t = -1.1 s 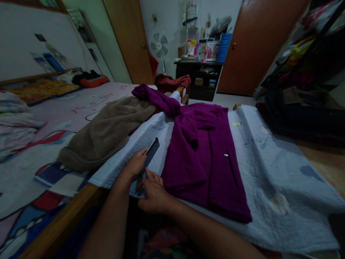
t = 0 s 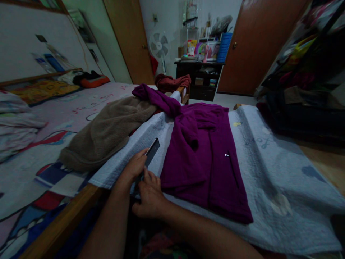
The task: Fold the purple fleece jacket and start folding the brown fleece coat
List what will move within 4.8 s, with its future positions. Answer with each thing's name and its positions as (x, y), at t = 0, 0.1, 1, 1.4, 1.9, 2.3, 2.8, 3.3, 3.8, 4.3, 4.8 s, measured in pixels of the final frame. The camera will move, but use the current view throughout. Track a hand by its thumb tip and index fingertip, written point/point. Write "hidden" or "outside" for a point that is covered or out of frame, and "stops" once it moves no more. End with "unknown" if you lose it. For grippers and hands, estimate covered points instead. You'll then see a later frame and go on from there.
pink smartphone: (150, 156) (150, 156) (151, 155) (151, 155) (151, 156) (153, 155) (156, 153) (158, 158) (158, 160) (158, 162) (148, 170)
right hand: (133, 208)/(136, 189) (133, 208)/(136, 189) (134, 208)/(139, 187) (134, 206)/(138, 183) (133, 205)/(139, 183) (142, 199)/(141, 184) (163, 189)/(159, 181) (179, 180)/(174, 176) (170, 190)/(166, 185) (221, 157)/(217, 151) (218, 158)/(219, 151)

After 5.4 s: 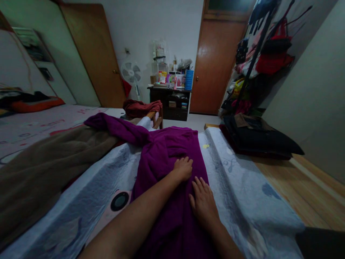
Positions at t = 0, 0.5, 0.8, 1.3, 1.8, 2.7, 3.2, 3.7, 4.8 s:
purple fleece jacket: (170, 180) (169, 177) (169, 175) (170, 172) (171, 172) (171, 171) (171, 171) (172, 172) (171, 185)
left hand: (192, 168)/(193, 162) (190, 167)/(189, 158) (189, 167)/(188, 158) (192, 168)/(188, 159) (192, 167)/(188, 159) (192, 168)/(189, 158) (192, 167)/(189, 158) (192, 167)/(188, 158) (158, 184)/(160, 163)
right hand: (191, 194)/(191, 182) (196, 154)/(192, 150) (190, 146)/(189, 142) (186, 137)/(190, 134) (196, 133)/(194, 132) (196, 133)/(199, 131) (189, 137)/(191, 136) (190, 143)/(190, 141) (188, 192)/(190, 180)

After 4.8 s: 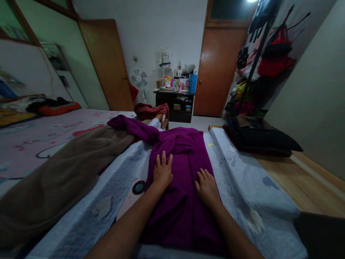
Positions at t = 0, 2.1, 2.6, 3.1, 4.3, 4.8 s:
purple fleece jacket: (180, 176) (182, 179) (182, 177) hidden (179, 162) (178, 161)
left hand: (170, 175)/(171, 157) (190, 182)/(180, 170) (180, 154)/(179, 154) unknown
right hand: (196, 182)/(196, 173) (212, 189)/(208, 182) (215, 196)/(211, 186) (211, 172)/(207, 167) (196, 131)/(196, 132) (195, 133)/(194, 130)

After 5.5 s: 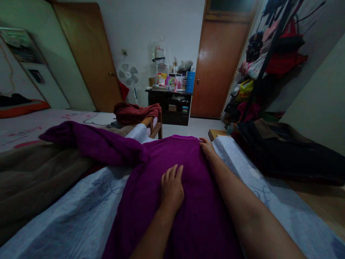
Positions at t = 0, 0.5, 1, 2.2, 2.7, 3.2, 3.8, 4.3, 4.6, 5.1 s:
left hand: (179, 181)/(183, 167) (197, 198)/(193, 174) (197, 193)/(193, 173) (195, 190)/(195, 173) (177, 174)/(177, 168) (187, 181)/(184, 167) (176, 177)/(182, 169) (175, 176)/(182, 168) (173, 176)/(179, 173) (177, 173)/(182, 165)
right hand: (199, 144)/(198, 139) (196, 147)/(193, 144) (196, 147)/(195, 148) (194, 149)/(197, 148) (199, 163)/(199, 162) (206, 164)/(207, 157) (210, 163)/(209, 157) (195, 169)/(194, 158) (197, 167)/(196, 158) (192, 174)/(193, 161)

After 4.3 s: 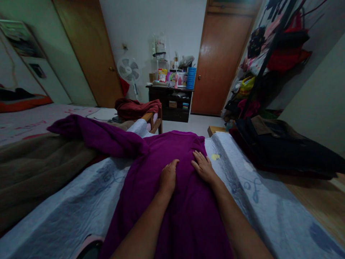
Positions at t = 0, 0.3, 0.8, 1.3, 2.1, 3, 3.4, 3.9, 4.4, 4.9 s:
left hand: (173, 168)/(180, 161) (171, 168)/(177, 165) (174, 165)/(180, 158) (192, 182)/(191, 168) (176, 170)/(178, 162) (200, 189)/(194, 169) (197, 181)/(192, 165) (193, 176)/(191, 166) (195, 180)/(191, 168) (214, 254)/(210, 219)
right hand: (192, 162)/(191, 152) (194, 160)/(193, 152) (189, 166)/(190, 155) (199, 148)/(198, 147) (195, 140)/(194, 138) (185, 145)/(189, 140) (190, 146)/(193, 139) (201, 183)/(203, 169) outside outside

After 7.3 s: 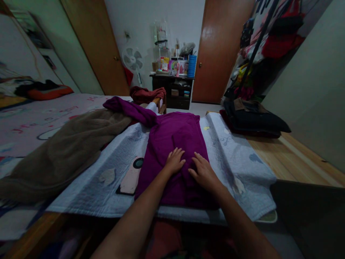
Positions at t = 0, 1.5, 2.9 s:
left hand: (185, 161)/(185, 152) (184, 173)/(186, 160) (152, 128)/(149, 122)
right hand: (191, 171)/(192, 160) (192, 179)/(191, 167) (186, 148)/(186, 142)

